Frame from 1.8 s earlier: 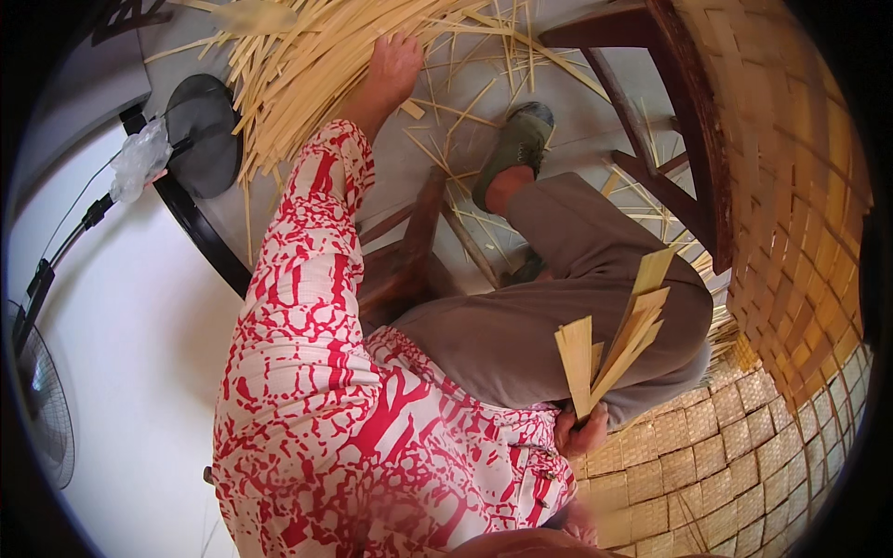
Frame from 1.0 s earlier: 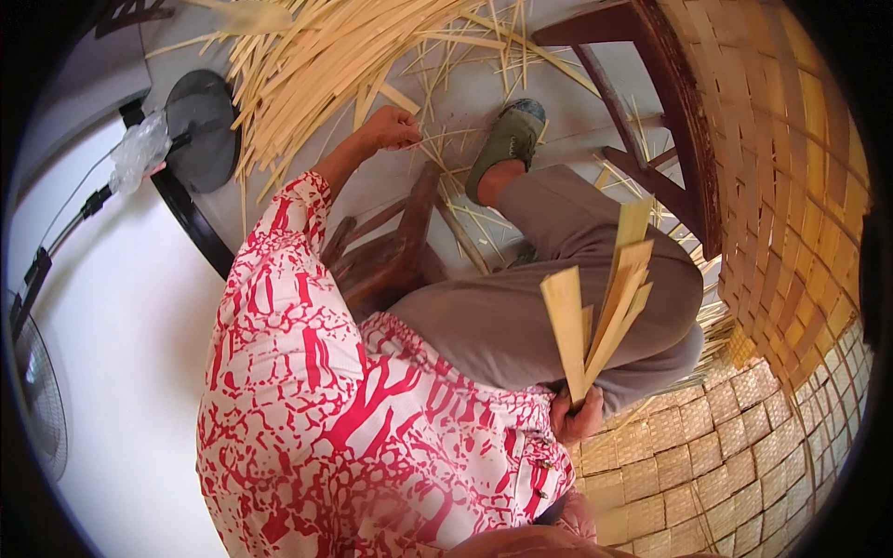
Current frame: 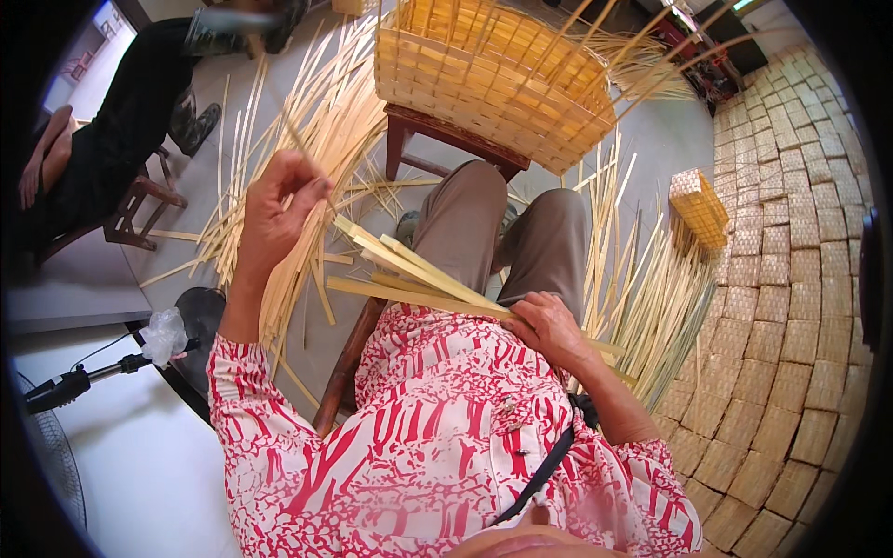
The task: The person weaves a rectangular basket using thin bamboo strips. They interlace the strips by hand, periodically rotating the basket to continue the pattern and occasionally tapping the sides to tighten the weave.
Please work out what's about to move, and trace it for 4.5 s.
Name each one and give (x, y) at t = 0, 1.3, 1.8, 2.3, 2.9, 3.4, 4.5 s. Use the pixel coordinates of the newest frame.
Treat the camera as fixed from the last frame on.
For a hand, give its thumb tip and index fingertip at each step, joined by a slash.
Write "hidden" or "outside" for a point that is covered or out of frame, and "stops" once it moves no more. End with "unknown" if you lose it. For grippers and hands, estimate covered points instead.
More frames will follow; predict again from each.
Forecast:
bundle of wide bamboo strips: (453, 297) (462, 320) stops
thin bamboo sliver: (304, 151) (485, 81) hidden hidden hidden hidden hidden
left hand: (318, 180)/(312, 175) (501, 53)/(495, 44) (505, 39)/(497, 40) (518, 37)/(506, 34) (516, 58)/(508, 55) (512, 65)/(510, 58) (428, 158)/(435, 143)
right hand: (506, 322)/(517, 319) (498, 99)/(500, 98) (493, 98)/(503, 94) (496, 95)/(503, 87) (498, 90)/(509, 88) (498, 94)/(511, 85) (564, 194)/(568, 178)

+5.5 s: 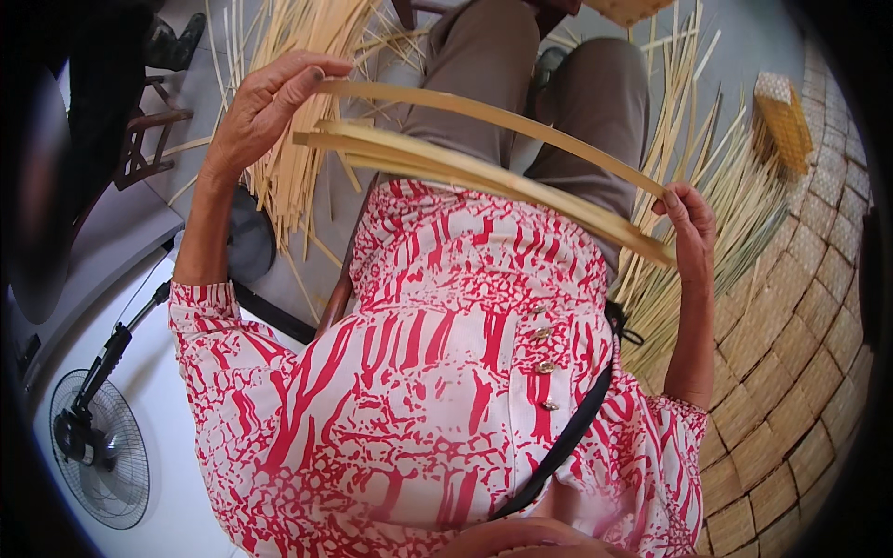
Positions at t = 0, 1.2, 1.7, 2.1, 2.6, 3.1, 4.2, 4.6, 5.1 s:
right hand: (668, 192)/(659, 196) (731, 33)/(725, 15) outside outside outside outside unknown

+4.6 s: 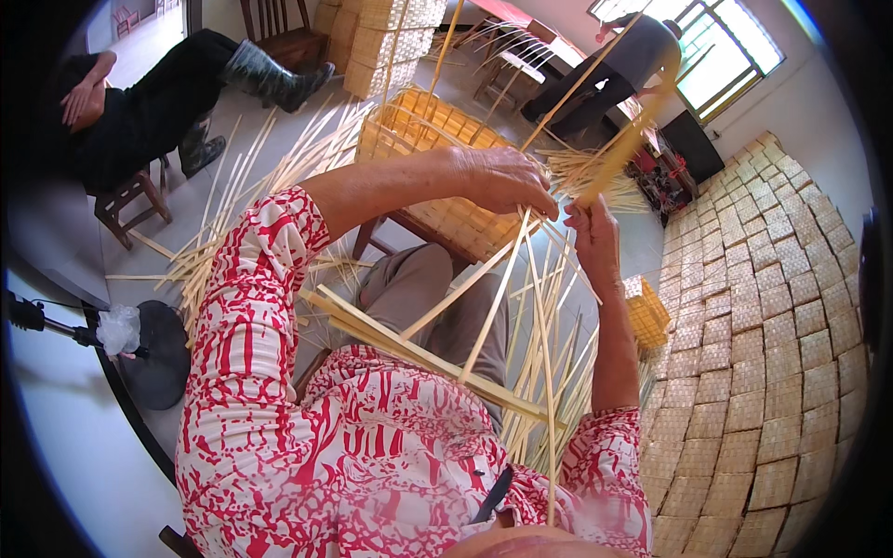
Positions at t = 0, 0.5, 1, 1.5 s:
long flat bamboo strip: (628, 139) (548, 133) (468, 135) (465, 152)
left hand: (529, 210)/(556, 221) (540, 201)/(567, 203) (370, 23)/(372, 16) (357, 92)/(362, 91)
right hand: (579, 209)/(575, 208) (563, 220)/(555, 211) (565, 220)/(560, 217) (564, 224)/(557, 220)

